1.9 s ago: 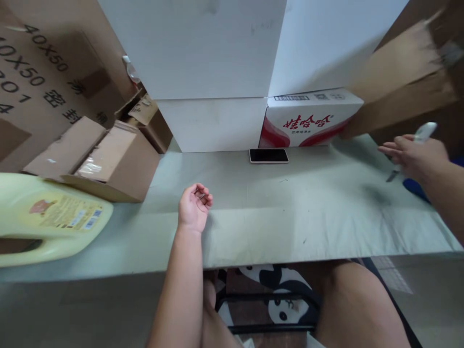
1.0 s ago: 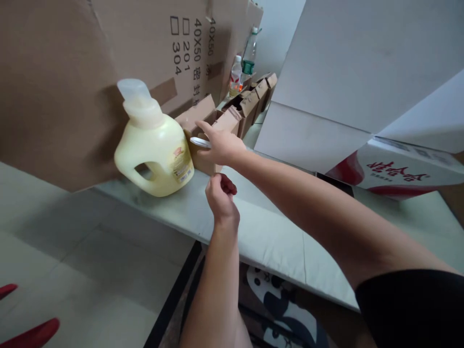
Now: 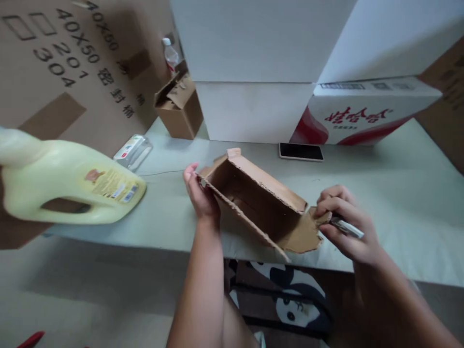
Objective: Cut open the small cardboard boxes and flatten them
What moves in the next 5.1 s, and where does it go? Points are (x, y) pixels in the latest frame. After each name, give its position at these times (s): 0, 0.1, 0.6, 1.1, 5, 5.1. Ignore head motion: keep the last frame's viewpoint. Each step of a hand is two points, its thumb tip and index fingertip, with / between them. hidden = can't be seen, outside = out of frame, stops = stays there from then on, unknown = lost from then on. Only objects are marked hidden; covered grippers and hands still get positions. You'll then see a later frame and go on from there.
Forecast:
small brown cardboard box: (254, 205) (255, 205) (264, 200) (264, 210) (245, 158) (243, 160)
white utility knife: (345, 227) (346, 226) (348, 213) (347, 216) (331, 208) (328, 209)
left hand: (191, 171)/(198, 167) (192, 169)/(199, 165) (217, 169)/(222, 163) (233, 179)/(242, 175) (239, 165)/(253, 166) (242, 166)/(254, 168)
right hand: (313, 222)/(311, 218) (317, 228)/(313, 222) (321, 213)/(319, 180) (318, 213)/(303, 205) (304, 211)/(297, 192) (299, 216)/(293, 191)

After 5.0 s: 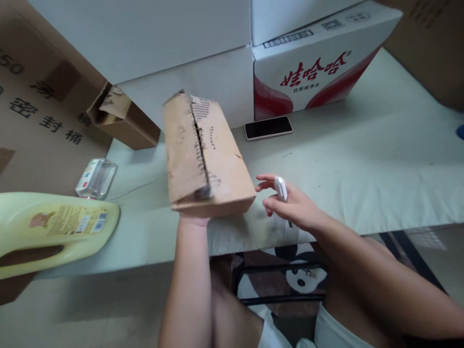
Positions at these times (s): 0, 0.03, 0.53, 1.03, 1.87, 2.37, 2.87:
small brown cardboard box: (205, 155) (205, 158) (226, 167) (242, 158) (231, 157) (224, 157) (236, 155)
white utility knife: (282, 193) (279, 196) (273, 201) (298, 194) (294, 165) (312, 149) (312, 149)
left hand: (185, 170)/(206, 165) (190, 170)/(209, 166) (197, 178)/(216, 176) (199, 178)/(211, 174) (214, 183)/(195, 172) (208, 174)/(195, 165) (211, 179)/(202, 171)
right hand: (263, 200)/(258, 180) (259, 206)/(253, 180) (260, 209)/(254, 173) (280, 186)/(277, 167) (280, 173)/(291, 148) (260, 179)/(265, 161) (270, 175)/(274, 150)

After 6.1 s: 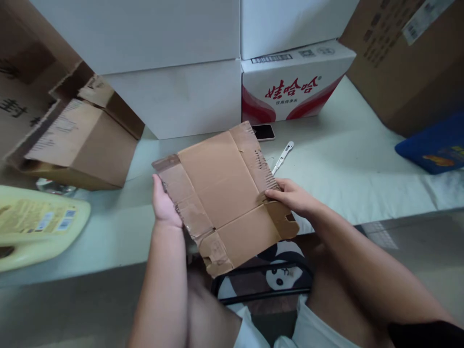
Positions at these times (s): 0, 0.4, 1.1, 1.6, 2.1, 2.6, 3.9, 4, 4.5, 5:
small brown cardboard box: (223, 198) (221, 165) (419, 102) hidden hidden hidden hidden hidden hidden hidden
small brown cardboard box: (81, 145) (81, 145) (81, 145) (81, 145) (87, 157) (144, 158) (212, 172) (222, 179) (243, 203) (247, 201)
white utility knife: (282, 159) (282, 159) (282, 159) (282, 159) (282, 159) (282, 159) (282, 159) (282, 159) (282, 159) (292, 157)
left hand: (169, 172)/(191, 171) (181, 173)/(183, 171) (193, 175)/(201, 177) (158, 182)/(167, 185) (95, 211)/(98, 217) (51, 234)/(58, 229) (194, 204)/(206, 204) (211, 216)/(229, 221) (229, 239)/(219, 229) (273, 247)/(272, 217)
right hand: (263, 194)/(261, 193) (273, 193)/(271, 194) (407, 153)/(414, 164) (254, 157)/(253, 152) (74, 194)/(48, 186) (134, 184)/(125, 160) (302, 208)/(274, 175) (307, 211)/(281, 181) (310, 212)/(292, 211) (279, 176)/(278, 175)

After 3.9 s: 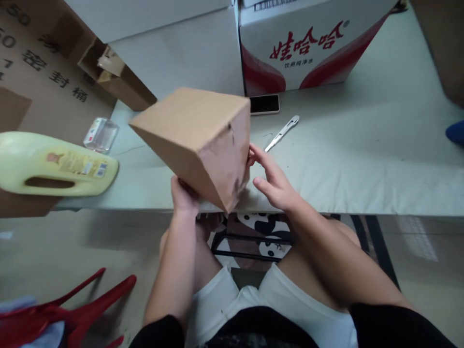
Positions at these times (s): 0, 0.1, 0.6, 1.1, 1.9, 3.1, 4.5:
small brown cardboard box: (199, 143) (209, 151) (221, 175) (225, 173) (224, 170) (234, 163) (215, 166)
white utility knife: (282, 133) (282, 133) (282, 133) (285, 132) (272, 149) (326, 196) (288, 160)
left hand: (176, 169)/(189, 171) (192, 182)/(209, 189) (198, 201)/(193, 192) (223, 211)/(232, 187) (223, 208)/(226, 183) (256, 194)/(255, 174) (197, 198)/(190, 191)
right hand: (254, 182)/(242, 148) (257, 185)/(244, 155) (261, 187)/(252, 185) (268, 154)/(271, 153) (272, 162)/(276, 164) (280, 179)/(278, 181) (255, 200)/(251, 178)

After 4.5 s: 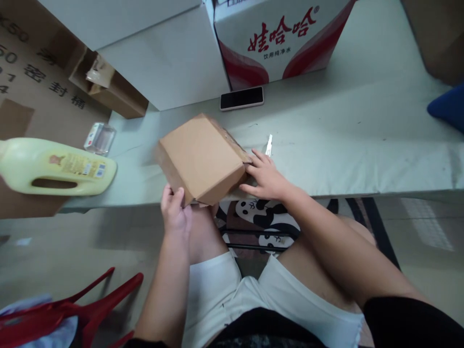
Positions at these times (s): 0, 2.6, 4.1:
small brown cardboard box: (203, 159) (213, 174) (365, 13)
left hand: (182, 187)/(177, 183) (162, 177)/(179, 169) (157, 132)/(168, 132)
right hand: (240, 188)/(236, 168) (297, 123)/(271, 139) unknown

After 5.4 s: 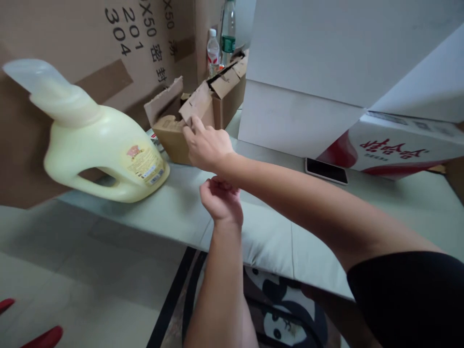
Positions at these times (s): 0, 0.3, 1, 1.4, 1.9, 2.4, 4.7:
small brown cardboard box: (185, 126) (228, 139) (361, 214) (358, 223) (337, 180) (348, 199) (318, 200)
white utility knife: (362, 259) (362, 259) hidden hidden hidden hidden (436, 249)
right hand: (193, 147)/(184, 134) (256, 163)/(253, 141) (407, 236)/(411, 218) (429, 251)/(408, 228) (403, 256)/(383, 217) (397, 248)/(384, 214) (441, 250)/(407, 235)

